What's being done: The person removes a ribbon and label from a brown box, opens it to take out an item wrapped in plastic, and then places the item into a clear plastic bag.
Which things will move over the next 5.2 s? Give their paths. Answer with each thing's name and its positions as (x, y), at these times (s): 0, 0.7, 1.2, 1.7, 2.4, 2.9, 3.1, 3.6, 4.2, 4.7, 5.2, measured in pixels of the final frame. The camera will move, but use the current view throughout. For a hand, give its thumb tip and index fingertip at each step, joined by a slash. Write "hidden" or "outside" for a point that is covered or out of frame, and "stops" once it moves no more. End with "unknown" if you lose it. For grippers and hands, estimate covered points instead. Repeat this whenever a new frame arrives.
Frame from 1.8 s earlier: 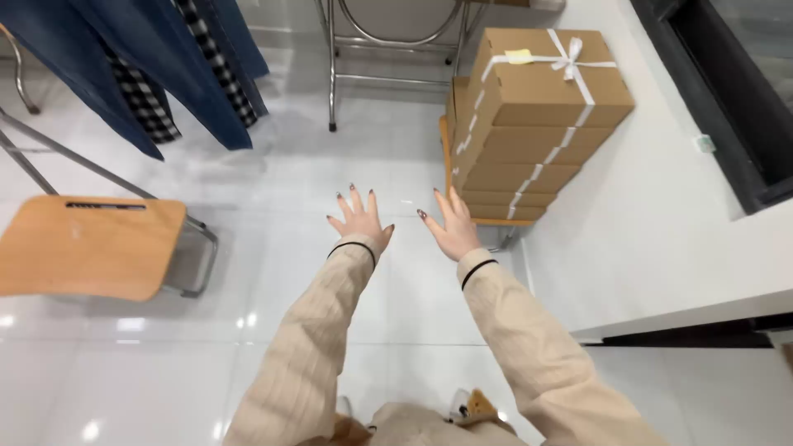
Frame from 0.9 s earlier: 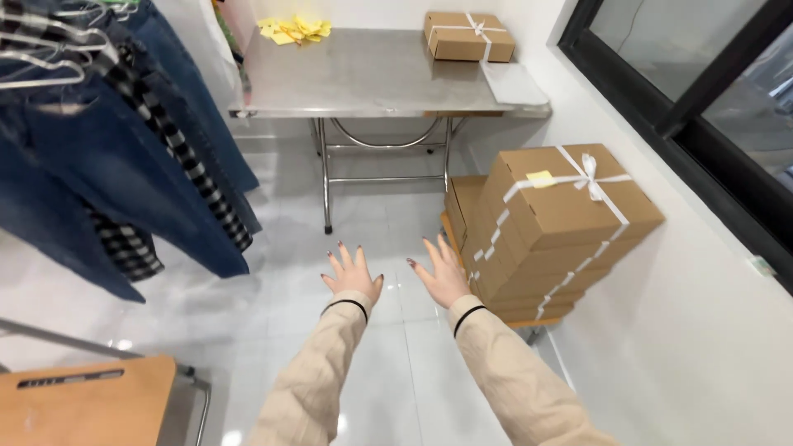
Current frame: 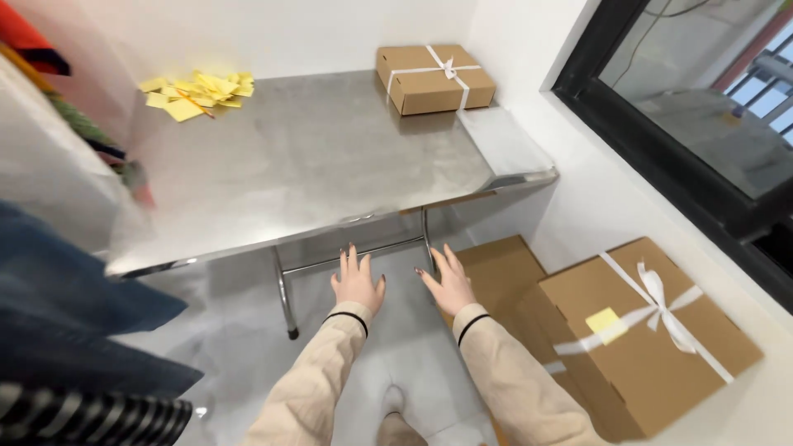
brown cardboard box with white ribbon: (435, 77) (435, 77) (435, 77) (434, 83) (378, 97) (317, 127) (308, 130) (300, 131) stops
left hand: (381, 278)/(368, 258) (396, 151)/(384, 142) (401, 96)/(385, 96) (416, 81)/(398, 88) (354, 90)/(338, 105) (268, 126)/(261, 139) (250, 131)/(244, 148) (248, 99)/(230, 93) stops
right hand: (419, 272)/(430, 249) (439, 135)/(452, 127) (471, 85)/(488, 80) (481, 75)/(493, 84) (426, 75)/(436, 86) (364, 99)/(371, 109) (349, 97)/(360, 109) (278, 89)/(283, 77) (237, 78)/(238, 77) (226, 80)/(232, 85) (227, 78)/(230, 78)

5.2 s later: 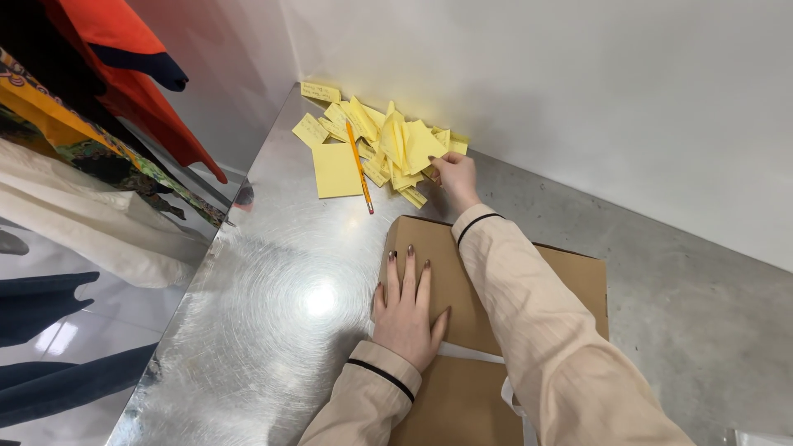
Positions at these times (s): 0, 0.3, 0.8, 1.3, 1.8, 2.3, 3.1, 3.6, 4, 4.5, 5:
yellow sticky note label: (424, 145) (436, 137) (431, 136) (433, 137) (453, 150) (459, 232) (447, 303) (448, 317) (467, 305) (452, 312) (453, 310)
left hand: (447, 309)/(428, 265) (447, 311)/(428, 265) (405, 181)/(396, 192) (419, 179)/(417, 184) (393, 169)/(389, 181) (458, 210)/(453, 162) (442, 328)/(436, 344) (444, 343)/(431, 355) (431, 371)/(409, 346) (425, 363)/(407, 349) (429, 365)/(415, 342)
right hand: (430, 159)/(436, 170) (447, 143)/(447, 155) (451, 152)/(450, 163) (451, 153)/(450, 166) (473, 161)/(471, 174) (480, 220)/(486, 232) (463, 331)/(459, 325) (490, 356)/(466, 337) (488, 322)/(473, 306) stops

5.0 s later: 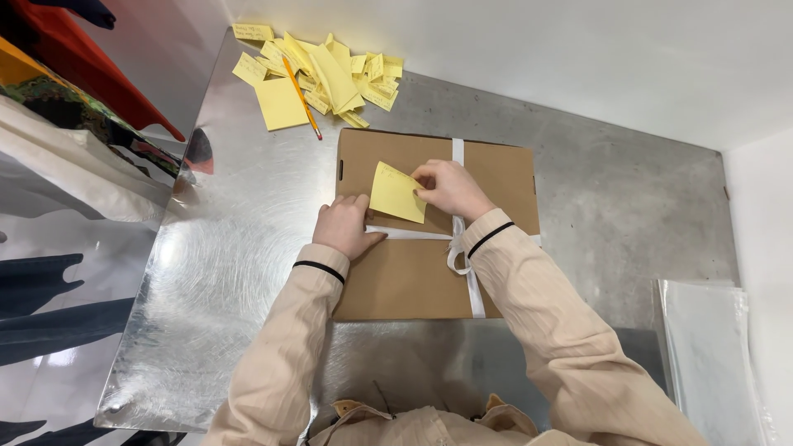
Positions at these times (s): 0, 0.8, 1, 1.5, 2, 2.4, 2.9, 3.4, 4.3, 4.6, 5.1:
yellow sticky note label: (398, 193) (400, 206) (401, 210) (396, 208) (400, 227) stops
left hand: (381, 236)/(367, 219) (381, 237)/(367, 228) (380, 238)/(366, 228) (381, 239)/(366, 228) (380, 238)/(367, 226) (380, 239)/(370, 222) (392, 248)/(391, 219) (395, 250)/(390, 221) (392, 249)/(387, 217) (399, 240)/(394, 214) (393, 234)/(388, 207)
right hand: (420, 193)/(413, 183) (423, 209)/(417, 196) (427, 214)/(418, 203) (420, 208)/(412, 198) (420, 222)/(410, 215) (418, 220)/(401, 211) (413, 219)/(403, 216) (412, 215)/(403, 205) (404, 232)/(405, 208) (403, 231)/(410, 206) (414, 228)/(419, 205)

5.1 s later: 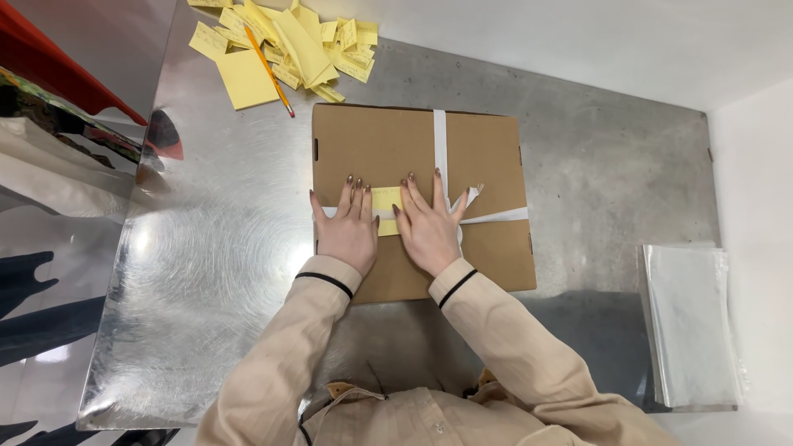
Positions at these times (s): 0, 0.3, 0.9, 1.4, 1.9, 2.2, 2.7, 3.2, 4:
brown cardboard box with white ribbon: (420, 203) (420, 203) (423, 214) (419, 243) (428, 407) outside outside outside outside
yellow sticky note label: (387, 209) (387, 209) (387, 216) (382, 245) (390, 422) outside outside outside outside
left hand: (375, 216)/(369, 188) (370, 216)/(360, 186) (340, 271)/(305, 253) (336, 304)/(307, 280) outside outside outside outside outside
right hand: (397, 209)/(402, 183) (407, 205)/(415, 184) (515, 253)/(545, 236) (501, 293)/(515, 280) outside/(537, 430) outside outside outside outside

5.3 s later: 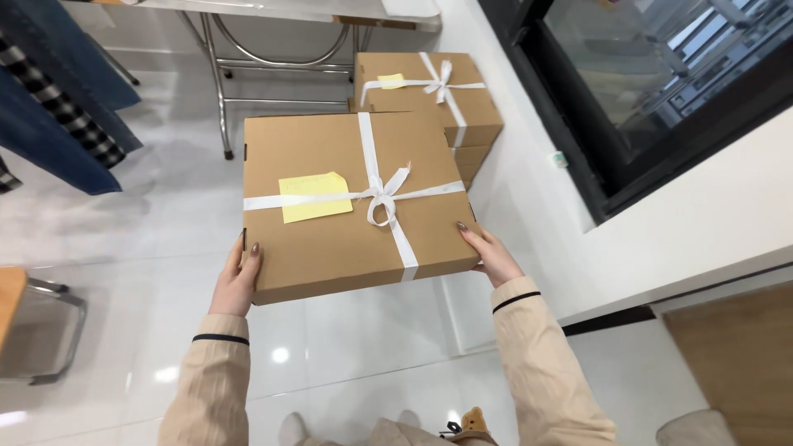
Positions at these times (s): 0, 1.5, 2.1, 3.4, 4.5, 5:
brown cardboard box with white ribbon: (356, 198) (445, 55) (443, 51) (441, 52) (441, 55) (445, 57)
yellow sticky note label: (315, 197) (422, 52) stops
left hand: (266, 241)/(251, 227) (397, 75)/(379, 79) (397, 64)/(379, 67) (429, 69)/(411, 53) (421, 54)/(389, 69) (425, 55)/(394, 68)
right hand: (456, 225)/(463, 220) (493, 64)/(506, 64) (461, 72)/(471, 59) (443, 60)/(453, 44) (485, 62)/(502, 59) (491, 57)/(507, 63)

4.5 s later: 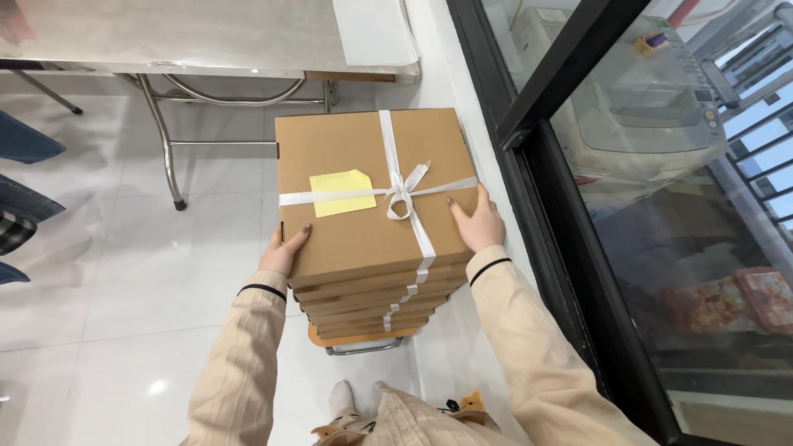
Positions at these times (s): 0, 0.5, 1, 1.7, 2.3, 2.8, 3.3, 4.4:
brown cardboard box with white ribbon: (378, 193) (376, 217) (357, 291) outside outside outside outside (71, 20)
yellow sticky note label: (342, 193) (336, 216) (311, 293) outside outside outside outside (35, 15)
left hand: (331, 221)/(295, 218) (323, 251)/(289, 242) (285, 345)/(254, 318) outside outside outside outside outside
right hand: (448, 200)/(477, 185) (452, 211)/(481, 204) (452, 288)/(485, 276) outside outside outside outside (136, 23)/(185, 36)

